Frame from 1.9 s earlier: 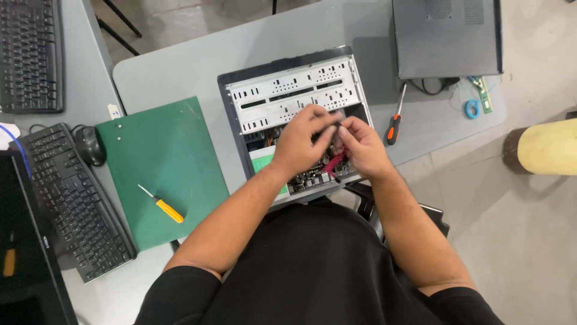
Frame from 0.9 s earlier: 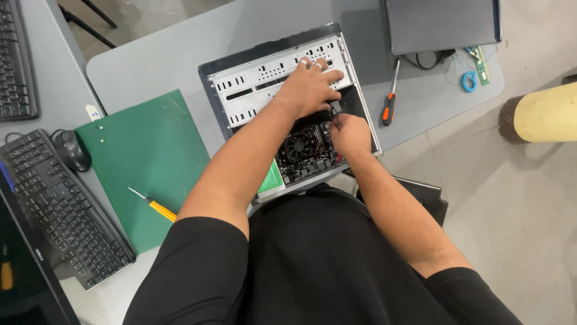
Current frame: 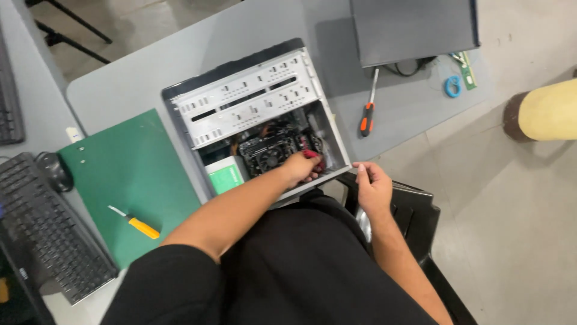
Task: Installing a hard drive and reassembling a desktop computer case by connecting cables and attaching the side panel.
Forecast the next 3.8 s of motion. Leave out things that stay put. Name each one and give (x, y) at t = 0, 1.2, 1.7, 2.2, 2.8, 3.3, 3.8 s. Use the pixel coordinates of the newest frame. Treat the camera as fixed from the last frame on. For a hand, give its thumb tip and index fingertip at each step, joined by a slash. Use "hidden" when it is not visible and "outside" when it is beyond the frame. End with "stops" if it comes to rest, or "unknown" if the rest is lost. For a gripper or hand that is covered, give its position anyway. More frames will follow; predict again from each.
red coiled SATA cable: (313, 157) (303, 153) (305, 148) (312, 149) (308, 145) (319, 137) hidden
left hand: (320, 159)/(321, 161) (296, 147)/(300, 143) (298, 158)/(306, 147) (293, 149)/(301, 146) (288, 139)/(296, 137) (312, 137)/(314, 129) (303, 142)/(302, 142)
right hand: (363, 166)/(355, 164) (317, 148)/(319, 145) (305, 131)/(307, 122) (319, 135)/(317, 121) (325, 128)/(319, 121) (324, 130)/(319, 126) (309, 147)/(300, 137)

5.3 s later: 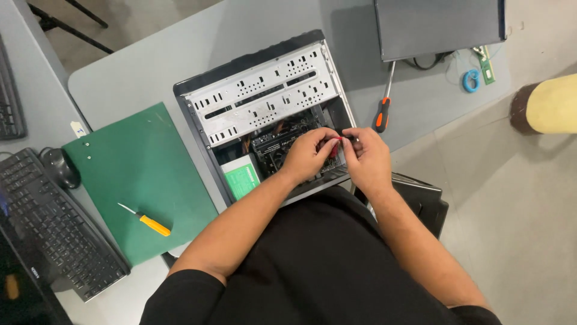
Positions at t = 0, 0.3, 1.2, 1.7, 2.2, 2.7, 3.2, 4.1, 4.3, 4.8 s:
red coiled SATA cable: (335, 147) (342, 144) (317, 158) (327, 159) (325, 157) (325, 158) (328, 158) (326, 161) (326, 163) (309, 180)
left hand: (335, 138)/(341, 138) (338, 140)/(344, 128) (332, 158)/(333, 149) (325, 152)/(327, 148) (326, 141)/(328, 143) (314, 135)/(318, 135) (317, 137)/(317, 139) (324, 146)/(324, 146) (320, 144)/(322, 147) (287, 166)/(297, 161)
right hand: (344, 138)/(344, 134) (348, 146)/(350, 144) (333, 150)/(343, 159) (332, 156)/(339, 147) (329, 148)/(329, 144) (342, 144)/(341, 146) (342, 145)/(343, 147) (320, 132)/(325, 130) (326, 128)/(329, 128) (318, 148)/(317, 137)

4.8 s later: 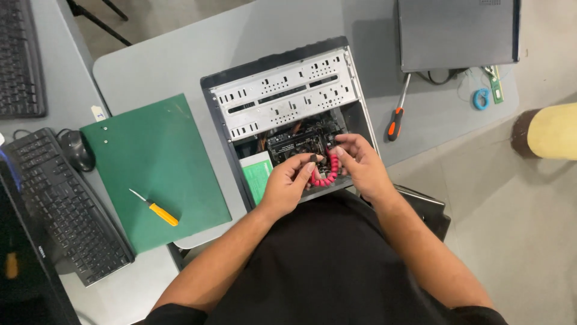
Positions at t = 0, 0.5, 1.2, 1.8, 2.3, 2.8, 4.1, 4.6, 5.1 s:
red coiled SATA cable: (328, 179) (322, 181) (353, 179) (364, 186) hidden hidden hidden (339, 135) (349, 150)
left hand: (310, 164)/(320, 159) (299, 162)/(308, 159) (355, 177)/(356, 170) (351, 191)/(358, 181) (333, 178)/(335, 175) (303, 186)/(297, 182) (305, 186)/(298, 183) (311, 181)/(303, 178) (339, 162)/(339, 154)
right hand: (339, 149)/(337, 139) (345, 152)/(345, 151) (354, 172)/(351, 169) (374, 138)/(374, 144) (344, 131)/(348, 131) (342, 134)/(339, 132) (338, 130)/(339, 132) (334, 139)/(345, 127) (349, 142)/(346, 133)

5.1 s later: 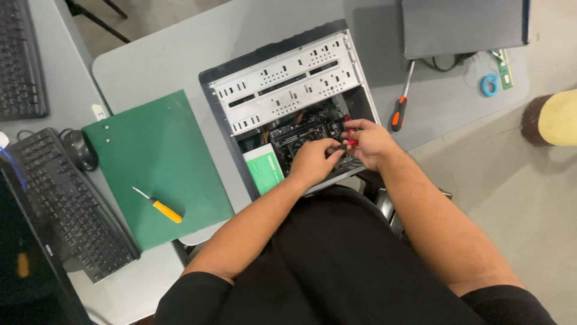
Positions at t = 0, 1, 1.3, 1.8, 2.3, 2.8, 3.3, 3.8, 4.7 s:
open desktop computer case: (290, 108) (290, 108) (290, 108) (290, 108) (290, 108) (295, 115) (295, 116) (295, 115) (302, 123)
red coiled SATA cable: (351, 141) (352, 121) (355, 119) (353, 122) (353, 115) (352, 115) (352, 115) (352, 115) (353, 130)
left hand: (341, 152)/(340, 145) (346, 142)/(352, 132) (342, 134)/(353, 125) (337, 131)/(347, 122) (325, 100)/(342, 96) (332, 113)/(343, 101) (334, 114)/(341, 102) (333, 114)/(346, 101) (249, 173)/(234, 160)
right hand: (351, 133)/(347, 124) (353, 136)/(350, 128) (347, 141)/(347, 137) (344, 132)/(347, 133) (343, 132)/(348, 134) (340, 132)/(344, 133) (340, 130)/(343, 136) (341, 130)/(343, 129) (385, 122)/(404, 111)

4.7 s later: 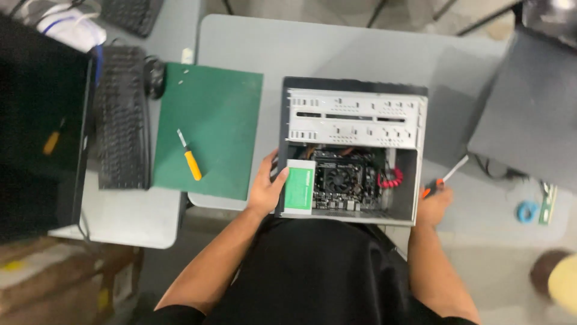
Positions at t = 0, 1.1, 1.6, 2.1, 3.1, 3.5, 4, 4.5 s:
open desktop computer case: (352, 152) (357, 157) (357, 157) (357, 169) (346, 154) (344, 150) (341, 148) (348, 147)
yellow-handled screwdriver: (190, 159) (234, 145) (199, 115) (236, 51) (222, 150) (232, 135) (229, 147) (229, 147)
left hand: (286, 169)/(278, 151) (238, 169)/(235, 160) (167, 93)/(160, 87) (231, 72)/(240, 49) (230, 127)/(221, 130) (245, 140)/(243, 139) (292, 173)/(273, 159) (295, 173)/(286, 154)
right hand: (420, 190)/(443, 189) (436, 219)/(436, 216) (399, 214)/(397, 206) (405, 217)/(404, 211) (394, 207)/(395, 207) (431, 214)/(436, 213) (423, 188)/(440, 192) (427, 193)/(444, 188)

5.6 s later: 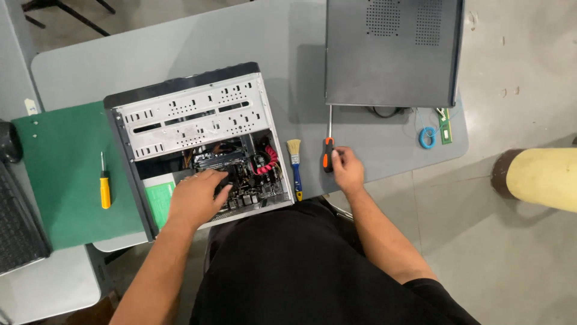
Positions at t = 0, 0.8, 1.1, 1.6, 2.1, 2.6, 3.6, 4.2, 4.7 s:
open desktop computer case: (200, 149) (198, 153) (210, 147) (198, 147) (175, 126) (66, 162) (78, 169) (145, 157) (150, 158)
left hand: (227, 190)/(225, 175) (142, 206)/(115, 184) (152, 194)/(150, 196) (124, 187)/(140, 191) (133, 178)/(154, 190) (59, 222)/(76, 191) (108, 223)/(120, 226) (242, 199)/(247, 199) (121, 158)/(133, 157)
right hand: (335, 153)/(336, 152) (394, 91)/(379, 107) (326, 129)/(321, 144) (276, 149)/(275, 155) (235, 159)/(244, 158) (158, 195)/(167, 196) (174, 198)/(199, 171) (244, 170)/(242, 183) (279, 142)/(273, 149)

